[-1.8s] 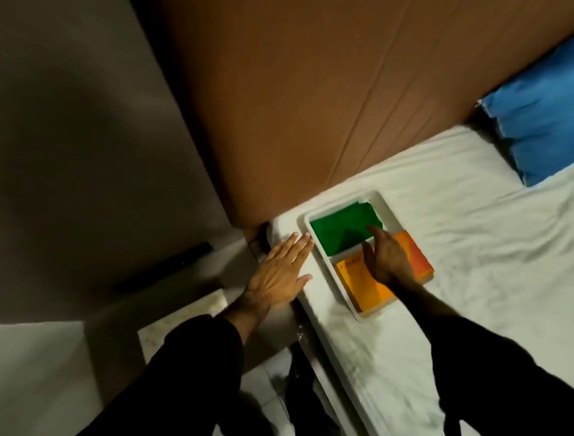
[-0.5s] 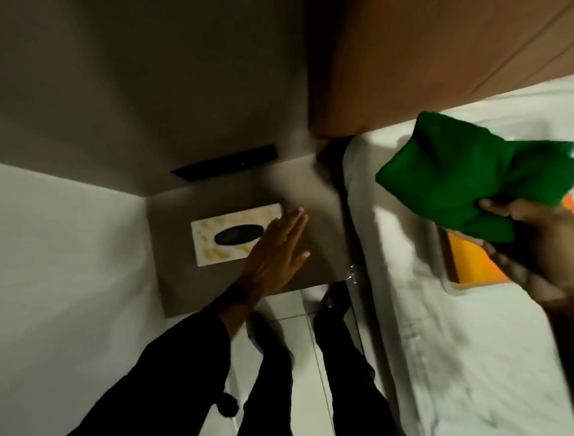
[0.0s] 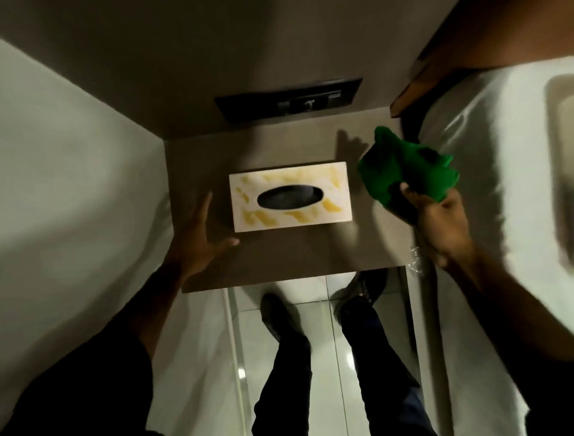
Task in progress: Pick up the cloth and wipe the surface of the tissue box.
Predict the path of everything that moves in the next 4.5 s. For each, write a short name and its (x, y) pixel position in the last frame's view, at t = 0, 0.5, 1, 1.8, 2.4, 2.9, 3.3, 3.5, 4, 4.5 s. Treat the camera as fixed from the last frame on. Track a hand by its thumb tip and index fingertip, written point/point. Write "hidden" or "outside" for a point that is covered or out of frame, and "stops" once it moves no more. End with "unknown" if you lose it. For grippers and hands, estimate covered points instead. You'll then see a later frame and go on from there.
green cloth: (405, 171) (354, 168) (336, 175) (259, 178) (253, 208) (330, 203) (322, 209) (276, 206) (264, 197) (311, 193)
left hand: (240, 239)/(210, 191) (243, 233)/(234, 166) (244, 231)/(237, 169) (245, 231)/(233, 173) (242, 230)/(236, 174) (244, 232)/(231, 172) (245, 232)/(231, 172) (245, 232)/(232, 171) (245, 231)/(237, 175) (245, 232)/(232, 172)
right hand: (401, 190)/(399, 173) (360, 191)/(357, 179) (325, 213)/(329, 177) (244, 214)/(245, 175) (265, 256)/(244, 222) (332, 249)/(320, 210) (296, 248)/(306, 213) (260, 254)/(259, 213) (252, 225)/(251, 192) (318, 208)/(310, 178)

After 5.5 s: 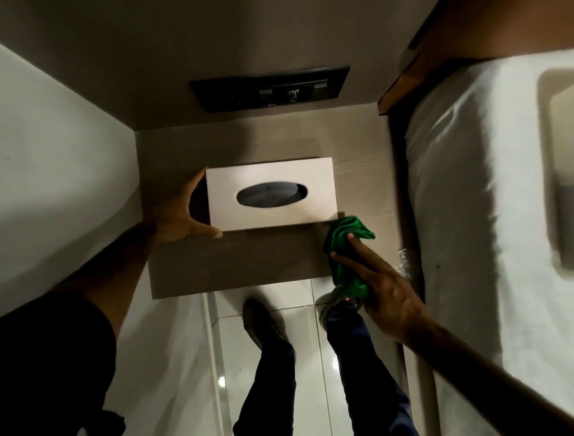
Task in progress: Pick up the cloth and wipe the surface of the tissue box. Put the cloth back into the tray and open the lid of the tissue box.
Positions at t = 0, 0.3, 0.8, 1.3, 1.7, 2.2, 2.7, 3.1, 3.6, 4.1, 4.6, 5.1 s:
green cloth: (350, 253) (384, 259) outside outside outside outside stops
white tissue box lid with oval slot: (272, 194) (275, 194) (275, 194) (275, 194) (275, 194) (275, 194) (270, 193) (270, 177) stops
left hand: (221, 233)/(201, 168) (231, 237)/(192, 195) (493, 149)/(520, 168) outside outside (233, 199)/(224, 196) (210, 194)/(206, 203) (213, 178)/(215, 197) (211, 177)/(208, 188) (211, 176)/(202, 186) (207, 170)/(210, 183) (197, 173)/(195, 177)
right hand: (363, 288)/(336, 252) (405, 271)/(398, 248) outside outside outside (407, 181)/(397, 176) (331, 181)/(326, 190) (327, 169)/(326, 178) (330, 167)/(331, 177) (329, 158)/(330, 166) (332, 158)/(332, 166) (334, 167)/(333, 174)

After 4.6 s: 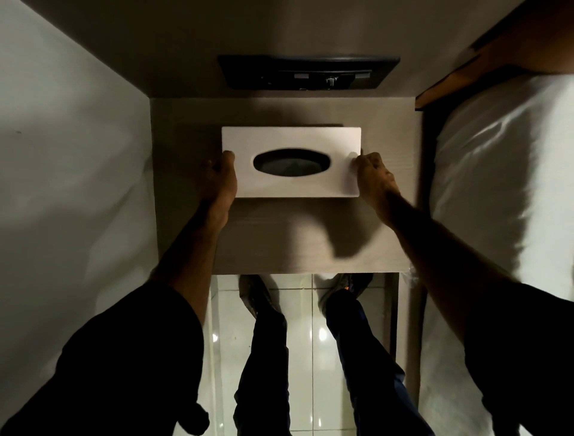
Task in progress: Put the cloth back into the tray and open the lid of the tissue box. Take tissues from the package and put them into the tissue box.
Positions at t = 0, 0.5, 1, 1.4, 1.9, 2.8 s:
white tissue box lid with oval slot: (291, 162) (293, 170) (298, 262) (290, 244) (299, 238) (299, 238)
left hand: (227, 153)/(229, 168) (219, 161)/(215, 161) (229, 274)/(233, 269) (229, 253)/(228, 251) (234, 245)/(220, 233) outside
right hand: (361, 156)/(358, 163) (364, 170)/(362, 176) (374, 267)/(363, 261) (353, 259)/(350, 252) (391, 271)/(394, 250) outside

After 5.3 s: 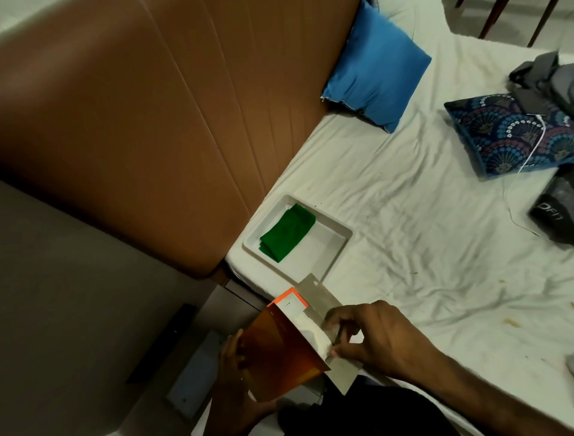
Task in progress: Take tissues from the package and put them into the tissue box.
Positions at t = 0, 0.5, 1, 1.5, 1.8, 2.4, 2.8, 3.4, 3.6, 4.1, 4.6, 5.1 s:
orange tissue package: (283, 351) (286, 351) (290, 352) (293, 352) (293, 328) (319, 247) (324, 240) (334, 230) (334, 230) (334, 230) hidden hidden
stack of white tissues: (309, 329) (314, 332) (318, 343) (360, 323) (398, 276) (411, 230) (373, 228) (247, 353) (229, 390) (201, 403) (199, 373) (197, 373)
right hand: (329, 352)/(325, 331) (316, 338)/(310, 315) (321, 354)/(326, 344) (370, 311)/(355, 308) (429, 267)/(417, 269) (441, 231)/(438, 228) (400, 222)/(391, 222) (269, 323)/(260, 333) (242, 354)/(238, 361) (217, 376)/(214, 374) (212, 353)/(217, 348) (212, 352)/(217, 346)

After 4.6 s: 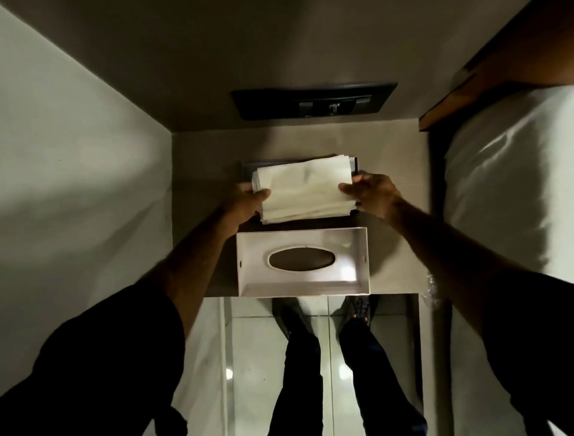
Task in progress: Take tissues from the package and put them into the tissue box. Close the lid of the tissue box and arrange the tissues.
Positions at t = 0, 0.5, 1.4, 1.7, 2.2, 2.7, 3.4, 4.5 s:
white tissue box lid with oval slot: (302, 261) (302, 261) (302, 261) (302, 261) (302, 261) (304, 266) (306, 186) (298, 188)
stack of white tissues: (304, 189) (301, 179) (297, 179) stops
left hand: (270, 190)/(266, 191) (268, 185)/(255, 188) (269, 218)/(257, 155) (267, 212)/(256, 158) (224, 246)/(221, 231) (214, 282)/(230, 282) (228, 186)/(240, 194) (234, 183)/(238, 184)
right hand: (338, 188)/(343, 188) (335, 185)/(342, 185) (327, 219)/(332, 157) (329, 209)/(335, 156) (383, 236)/(383, 221) (384, 288)/(377, 268) (380, 193)/(373, 180) (371, 188)/(367, 176)

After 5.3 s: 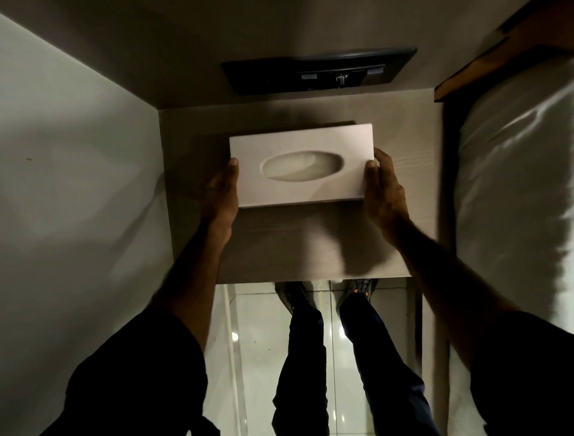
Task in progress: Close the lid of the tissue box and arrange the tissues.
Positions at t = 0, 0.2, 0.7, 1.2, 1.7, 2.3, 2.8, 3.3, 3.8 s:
stack of white tissues: (302, 166) (302, 166) (302, 166) (302, 166) (302, 166) (286, 178) (290, 182) (293, 185) (299, 185)
right hand: (372, 164)/(372, 150) (370, 166)/(371, 151) (368, 165)/(371, 151) (299, 167)/(311, 153) (299, 171)/(309, 155) (306, 160)/(309, 160) (310, 153)/(312, 150) (310, 167)/(310, 153) (312, 162)/(314, 159)

